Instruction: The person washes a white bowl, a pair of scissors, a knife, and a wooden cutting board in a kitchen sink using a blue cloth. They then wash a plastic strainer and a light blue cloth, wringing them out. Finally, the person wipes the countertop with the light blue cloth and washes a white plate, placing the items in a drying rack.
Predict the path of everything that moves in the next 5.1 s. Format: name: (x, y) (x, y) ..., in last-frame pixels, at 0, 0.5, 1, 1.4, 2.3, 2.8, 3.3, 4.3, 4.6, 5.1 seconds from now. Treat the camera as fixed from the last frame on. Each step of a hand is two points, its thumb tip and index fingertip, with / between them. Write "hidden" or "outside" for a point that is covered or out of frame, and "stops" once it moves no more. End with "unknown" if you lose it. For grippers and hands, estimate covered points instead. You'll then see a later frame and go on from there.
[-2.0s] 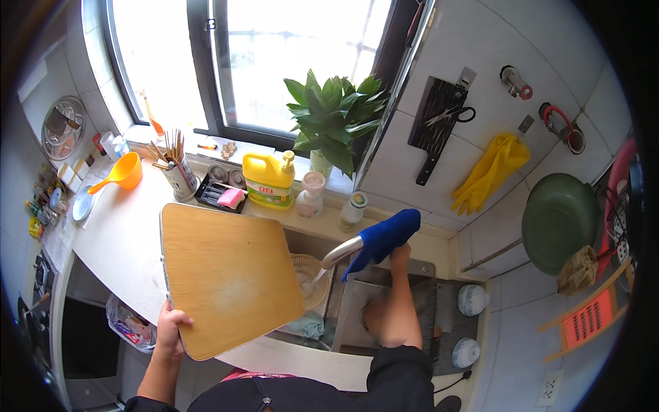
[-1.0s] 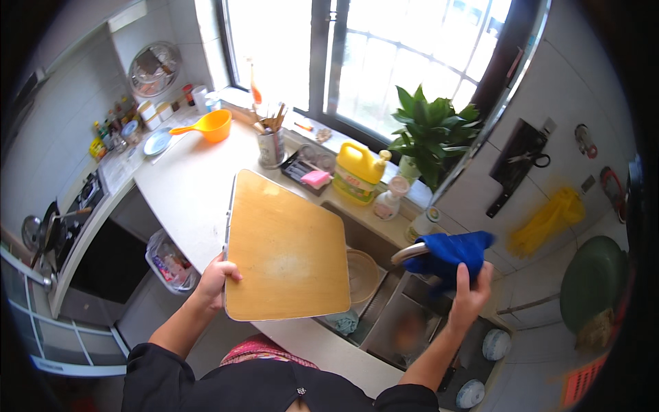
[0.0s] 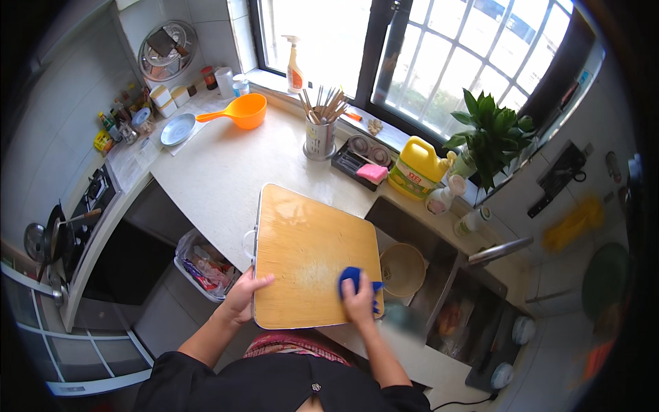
wooden cutting board: (314, 262) (312, 255) (316, 253) (313, 261) (299, 250) (280, 233) (275, 242) (347, 342) (368, 375) (393, 347)
dark blue cloth: (356, 285) (335, 259) (305, 236) (355, 240) (370, 311) (308, 289) (360, 278) (439, 341) (461, 373) (439, 374)
left hand: (273, 281)/(279, 259) (277, 302)/(274, 257) (276, 298)/(269, 259) (265, 294)/(263, 255) (243, 290)/(239, 247) (238, 287)/(228, 237) (218, 294)/(214, 245) (248, 244)/(269, 231) (282, 238)/(308, 227) (331, 260)/(346, 253)
right hand: (341, 284)/(347, 276) (317, 258)/(321, 250) (297, 231)/(306, 213) (338, 225)/(339, 218) (386, 289)/(374, 285) (297, 289)/(308, 268) (366, 263)/(363, 262) (430, 366)/(440, 364) (445, 391)/(452, 391) (429, 386)/(438, 382)

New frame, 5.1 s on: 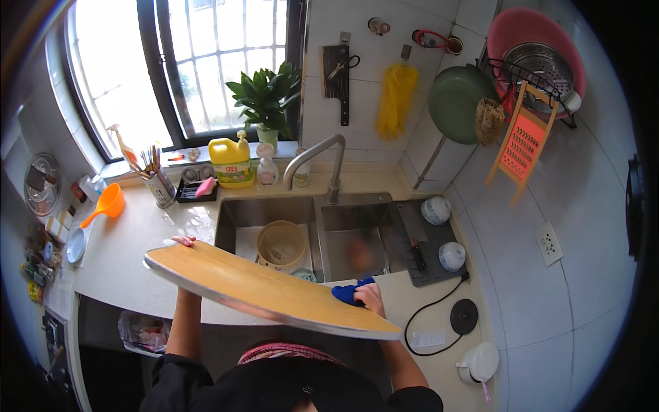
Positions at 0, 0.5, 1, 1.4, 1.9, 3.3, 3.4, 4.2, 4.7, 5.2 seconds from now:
wooden cutting board: (268, 290) (276, 281) (283, 275) (287, 285) (328, 276) hidden hidden (626, 239) stops
dark blue cloth: (352, 293) (353, 308) (257, 276) (279, 240) (352, 330) (569, 323) (575, 311) (579, 306) (353, 331) (308, 272)
left hand: (174, 251)/(186, 243) (229, 230)/(224, 236) (243, 247)/(231, 242) (256, 255)/(246, 264) (328, 231)/(329, 232) (405, 236)/(425, 239) (384, 229)/(401, 232) (320, 264)/(327, 267) (343, 328)/(347, 312) (283, 274)/(294, 257)
right hand: (350, 308)/(354, 299) (361, 306)/(366, 301) (271, 254)/(269, 242) (275, 235)/(279, 225) (349, 324)/(351, 311) (604, 307)/(609, 300) (611, 301)/(615, 294) (608, 296)/(607, 286) (367, 335)/(358, 322) (336, 269)/(331, 260)

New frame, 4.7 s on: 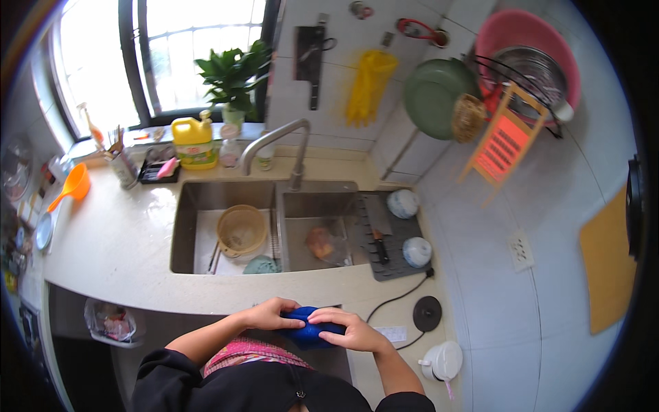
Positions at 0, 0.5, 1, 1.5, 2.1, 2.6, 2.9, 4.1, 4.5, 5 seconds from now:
dark blue cloth: (311, 327) (263, 262) (279, 244) (302, 216) (255, 142) (275, 143) stops
beige plastic strainer: (242, 231) (242, 231) (242, 231) (242, 231) (242, 231) (242, 231) (242, 231) (236, 227) (237, 204) (255, 216)
left hand: (301, 323)/(305, 306) (237, 265)/(249, 247) (261, 249)/(258, 244) (273, 220)/(268, 212) (234, 122)/(232, 112) (276, 136)/(283, 125) (219, 185)/(224, 179) (205, 253)/(207, 234) (234, 220)/(233, 221) (244, 208)/(256, 212)
right hand: (325, 333)/(315, 319) (292, 261)/(288, 252) (309, 238)/(299, 227) (334, 203)/(332, 192) (293, 124)/(295, 122) (329, 241)/(334, 242) (324, 248)/(330, 246) (255, 246)/(254, 247) (312, 170)/(311, 172) (310, 158)/(305, 160)

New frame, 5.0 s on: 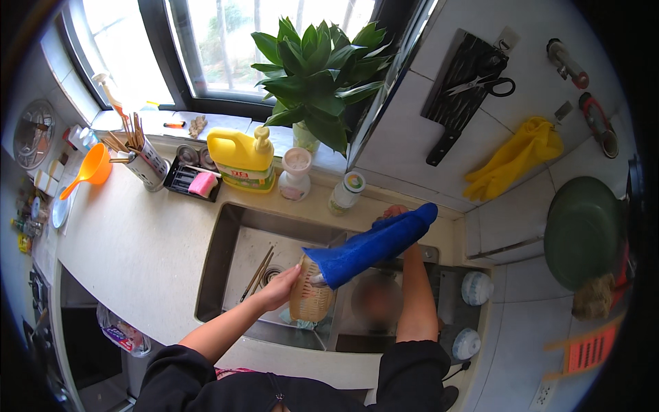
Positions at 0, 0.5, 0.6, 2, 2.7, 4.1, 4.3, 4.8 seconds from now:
beige plastic strainer: (311, 290) (303, 292) (297, 294) (291, 270) (298, 277) (460, 316) (499, 303) (476, 299)
bunch of wooden chopsticks: (257, 273) (257, 273) (257, 273) (257, 273) (257, 273) (265, 276) (266, 284) (285, 291)
left hand: (299, 267)/(313, 271) (294, 264)/(305, 274) (290, 264)/(298, 278) (277, 236)/(280, 236) (279, 282)/(280, 276) (256, 283)/(253, 284) (254, 290)/(253, 292) (269, 295)/(273, 296)
right hand: (398, 211)/(391, 211) (304, 285)/(305, 277) (297, 271)/(299, 266) (309, 277)/(297, 269) (309, 304)/(329, 282) (435, 350)/(467, 326) (474, 324)/(492, 306) (420, 312)/(427, 302)

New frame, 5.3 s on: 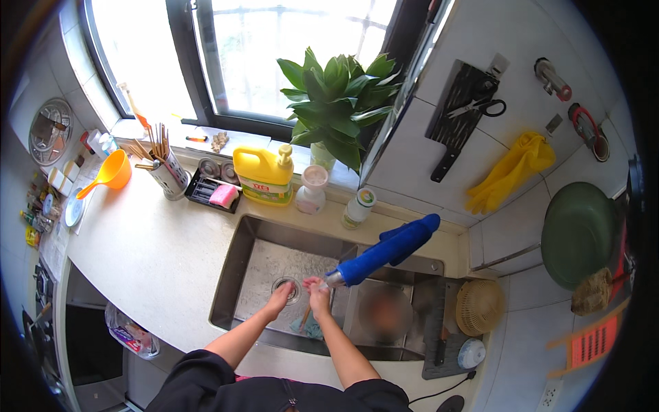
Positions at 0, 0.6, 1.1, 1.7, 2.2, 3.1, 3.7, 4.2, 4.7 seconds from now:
bunch of wooden chopsticks: (307, 312) (314, 310) (305, 278) (299, 290) (292, 298) (457, 351) stops
light blue cloth: (304, 327) (304, 327) (304, 327) (304, 327) (304, 327) (304, 327) (306, 322) (304, 321) (288, 304)
left hand: (292, 286)/(296, 286) (308, 271)/(318, 274) (286, 250)/(289, 253) (304, 286)/(305, 285) (286, 287)/(291, 289) (297, 331)/(299, 331) (268, 324)/(270, 322) (260, 326)/(259, 310) (264, 296)/(261, 294)
right hand: (308, 280)/(305, 280) (321, 262)/(320, 262) (322, 296)/(322, 295) (398, 256)/(397, 250) (335, 297)/(335, 288) (443, 364)/(453, 358) (314, 336)/(310, 331) (292, 312)/(295, 311) (301, 318)/(307, 315)

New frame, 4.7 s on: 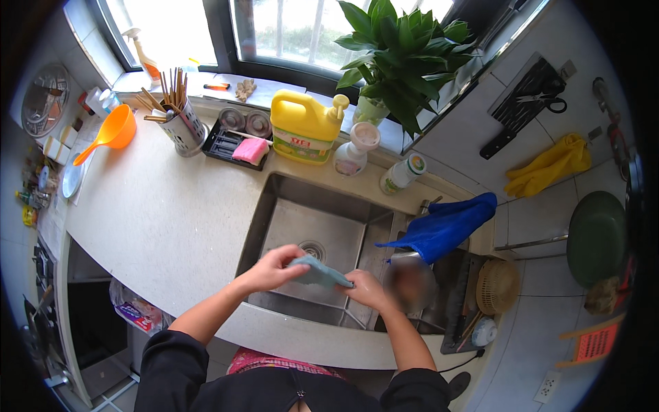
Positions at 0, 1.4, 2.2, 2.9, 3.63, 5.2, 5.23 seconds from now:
light blue cloth: (320, 272) (308, 279) (311, 279) (347, 262) (346, 259) (343, 248) (341, 248)
left hand: (307, 267)/(302, 264) (299, 271)/(299, 271) (315, 266)/(317, 267) (357, 252)/(353, 250) (356, 250)/(354, 245) (341, 242)/(336, 234) (335, 242)/(331, 237)
right hand: (338, 289)/(343, 286) (322, 281)/(329, 266) (318, 262)/(325, 256) (443, 205)/(440, 195) (394, 265)/(395, 256) (351, 255)/(347, 242) (349, 255)/(348, 242)

